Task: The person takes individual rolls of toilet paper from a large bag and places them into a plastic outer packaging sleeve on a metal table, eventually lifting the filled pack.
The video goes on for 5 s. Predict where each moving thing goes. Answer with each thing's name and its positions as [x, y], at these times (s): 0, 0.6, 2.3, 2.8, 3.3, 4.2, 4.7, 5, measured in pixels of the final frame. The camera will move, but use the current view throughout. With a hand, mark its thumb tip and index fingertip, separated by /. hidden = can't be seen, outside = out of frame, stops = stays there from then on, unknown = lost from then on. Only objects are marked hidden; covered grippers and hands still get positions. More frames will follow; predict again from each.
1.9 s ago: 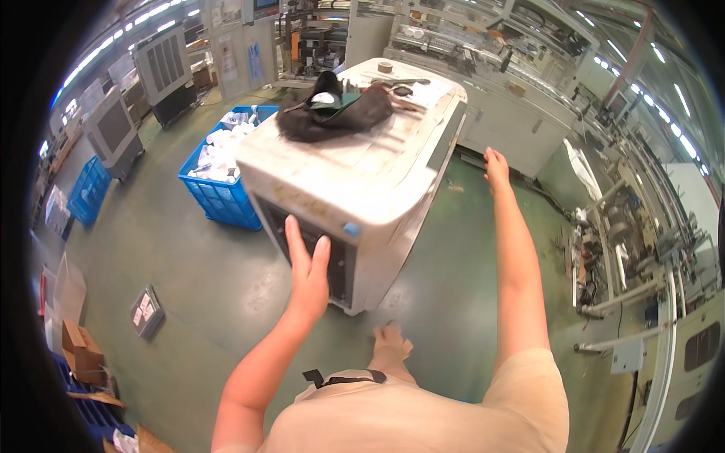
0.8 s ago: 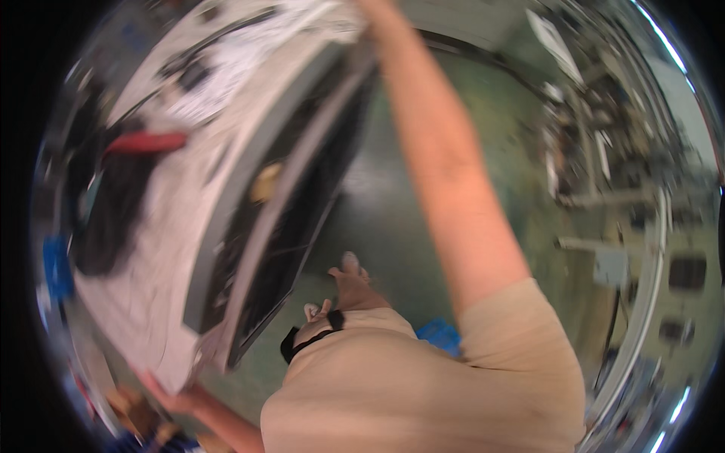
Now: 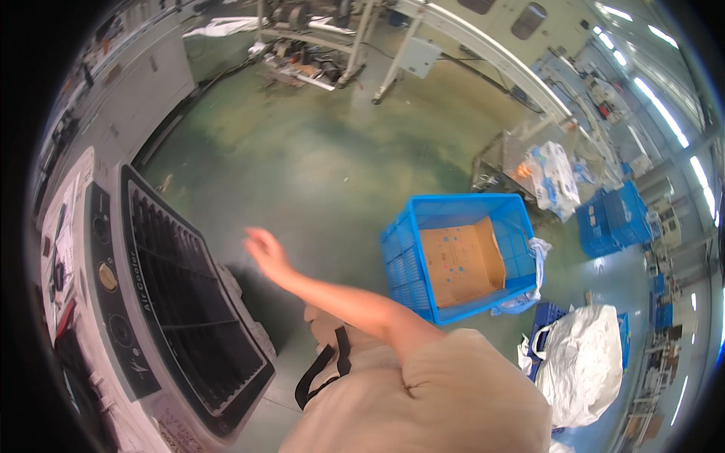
white and blue plastic toilet paper pack: hidden [565, 189] [565, 189] [565, 189] [565, 189] [557, 188] [564, 184] [584, 163]
left hand: outside [379, 356]/[361, 338] [575, 221]/[573, 210] [569, 197]/[563, 185] [568, 199]/[563, 181] [567, 207]/[560, 211] [576, 206]/[571, 201] [597, 188]/[594, 178]
right hand: [249, 243]/[248, 231] [463, 378]/[465, 379] [580, 308]/[578, 309] [583, 205]/[581, 203] [561, 164]/[559, 157] [561, 185]/[555, 181] [567, 176]/[562, 173] [586, 158]/[585, 151]

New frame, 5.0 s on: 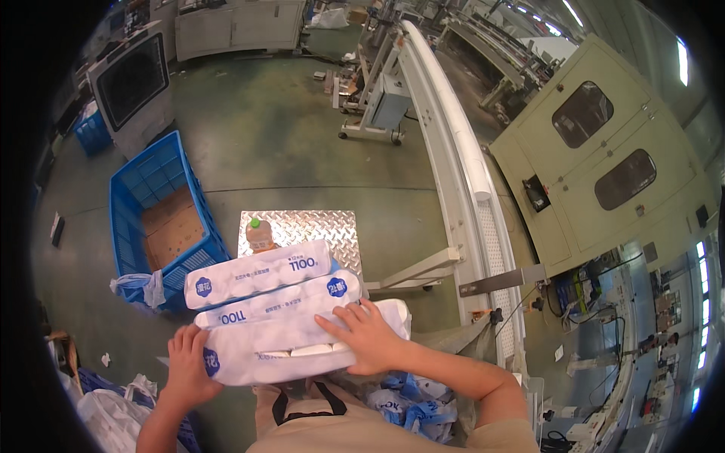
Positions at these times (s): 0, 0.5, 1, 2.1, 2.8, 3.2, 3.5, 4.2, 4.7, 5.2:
white and blue plastic toilet paper pack: [304, 345] [260, 296] [258, 294] [260, 299] [270, 298] [266, 300] [265, 301] [288, 317] stops
pair of white toilet paper rolls: hidden hidden hidden hidden [290, 303] [289, 302] [294, 299] [241, 262] [140, 290] [164, 294]
pair of white toilet paper rolls: hidden hidden hidden hidden hidden [319, 305] [319, 301] [308, 301] [266, 327] [292, 340]
left hand: [217, 380]/[207, 336] [240, 326]/[228, 276] [264, 316]/[257, 290] [266, 319]/[270, 273] [269, 327]/[278, 274] [287, 323]/[300, 272] [287, 322]/[302, 271] [245, 298]/[227, 222] [155, 303]/[177, 279] [181, 304]/[204, 285]
right hand: [351, 365]/[321, 318] [289, 294]/[280, 264] [272, 282]/[252, 267] [281, 322]/[270, 271] [306, 330]/[299, 267] [324, 326]/[310, 273] [323, 321]/[311, 272] [318, 312]/[307, 272] [292, 370]/[272, 376] [328, 378]/[338, 330]

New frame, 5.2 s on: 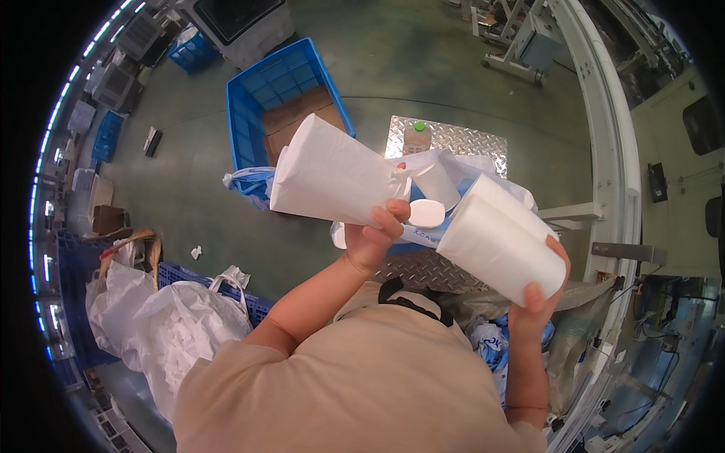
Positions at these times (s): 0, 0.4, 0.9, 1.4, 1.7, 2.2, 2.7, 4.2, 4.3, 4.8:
pair of white toilet paper rolls: [336, 176] [378, 185] [416, 242] [510, 325] [524, 335] [524, 347] [520, 347] [591, 388] [603, 398] [579, 397]
pair of white toilet paper rolls: [502, 240] [532, 288] [595, 412] [593, 384] [570, 413] hidden hidden hidden hidden hidden
left hand: [354, 189]/[396, 171] [394, 198]/[433, 197] [423, 250]/[461, 260] [504, 322]/[533, 336] [518, 337]/[543, 363] [525, 351]/[546, 381] [523, 343]/[544, 366] [601, 384]/[593, 375] [615, 393]/[607, 383] [583, 392]/[584, 382]
right hand: [532, 285]/[548, 239] [557, 329]/[546, 302] [591, 446]/[595, 423] [598, 402]/[593, 393] [579, 421]/[575, 417] [541, 402]/[556, 398] [564, 391]/[569, 378] [575, 416]/[566, 414] [575, 417]/[564, 414] [583, 420]/[569, 414]

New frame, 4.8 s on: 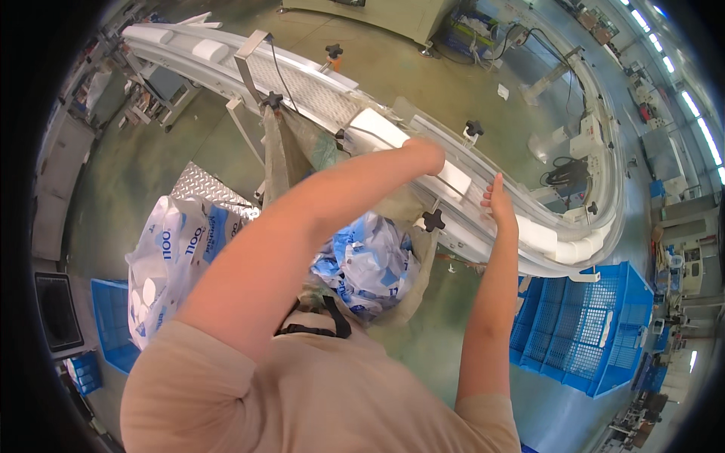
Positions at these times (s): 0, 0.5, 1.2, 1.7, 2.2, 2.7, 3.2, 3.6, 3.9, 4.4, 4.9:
white and blue plastic toilet paper pack: [170, 260] [170, 260] [167, 273] [163, 268] [163, 268] [163, 268] [163, 268] [163, 268] [164, 263] [158, 269] [160, 275]
white toilet paper roll: hidden [148, 295] [163, 290] [147, 245] [184, 219] [564, 241] hidden hidden hidden hidden hidden
white toilet paper roll: [149, 265] [149, 265] [155, 266] [158, 264] [163, 259] [133, 270] [282, 230] [539, 216] [515, 214] hidden hidden
white toilet paper roll: hidden [177, 224] [177, 224] hidden hidden hidden hidden hidden hidden [169, 203] [160, 237]
left hand: [438, 169]/[427, 163] [186, 277]/[178, 268] [156, 269]/[147, 270] [151, 257]/[140, 263] [151, 251]/[136, 249] [117, 272]/[116, 274] [236, 232]/[237, 210] [201, 209]/[192, 193] [161, 239]/[163, 239] [178, 228]/[162, 208] [170, 243]/[146, 221]
right hand: [498, 174]/[486, 189] [466, 146]/[460, 135] [172, 291]/[158, 272] [155, 225]/[165, 221] [199, 199]/[213, 192] [573, 233]/[586, 239] [372, 240]/[384, 186] [558, 215]/[581, 214] [523, 212]/[548, 206] [205, 210]/[210, 191] [196, 200]/[201, 202]

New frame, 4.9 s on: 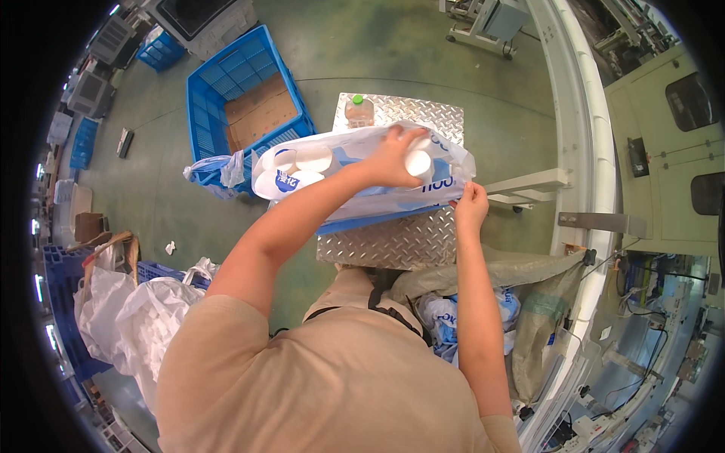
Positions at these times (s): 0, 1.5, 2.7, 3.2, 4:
white and blue plastic toilet paper pack: [365, 172] [441, 272] [375, 181] [364, 181] [376, 166]
white toilet paper roll: [418, 163] [512, 344] hidden hidden hidden
white toilet paper roll: [314, 160] [314, 160] [314, 160] [333, 177] [561, 415]
left hand: [415, 179]/[423, 128] [515, 330]/[512, 319] [273, 160]/[272, 157] [269, 168]/[271, 167] [299, 163]/[299, 120]
right hand: [467, 182]/[464, 184] [565, 391]/[572, 374] [369, 198]/[369, 163] [349, 184]/[364, 139] [565, 425]/[561, 418]

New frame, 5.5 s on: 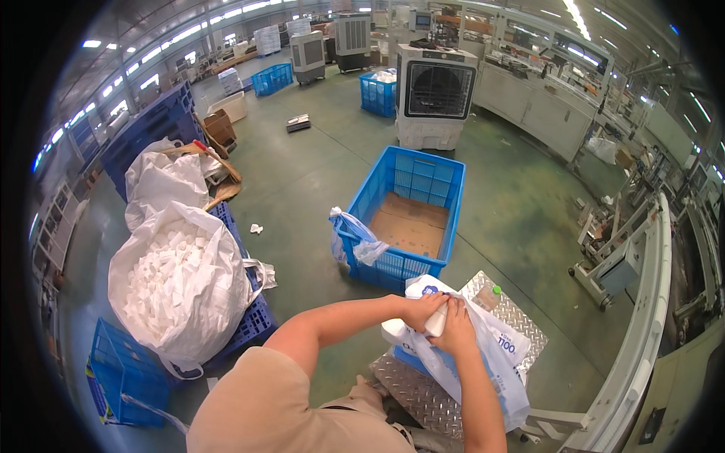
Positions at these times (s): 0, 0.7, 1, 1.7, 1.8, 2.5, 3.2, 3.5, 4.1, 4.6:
white and blue plastic toilet paper pack: [476, 351] [461, 360] [442, 417] outside outside outside hidden hidden hidden hidden
white and blue plastic toilet paper pack: [431, 362] [431, 362] [431, 362] [431, 362] [431, 362] [431, 362] [453, 365] [456, 361] [449, 355] [448, 357]
pair of white toilet paper rolls: [436, 317] [484, 371] hidden hidden hidden hidden hidden hidden hidden hidden
left hand: [422, 332]/[447, 297] [430, 304]/[449, 291] [467, 359]/[484, 362] outside outside [439, 391]/[460, 368] [404, 326]/[401, 306] [410, 320]/[412, 303] [451, 372]/[469, 353] [420, 349]/[414, 320]
right hand: [429, 337]/[453, 297] [475, 374]/[502, 364] unknown

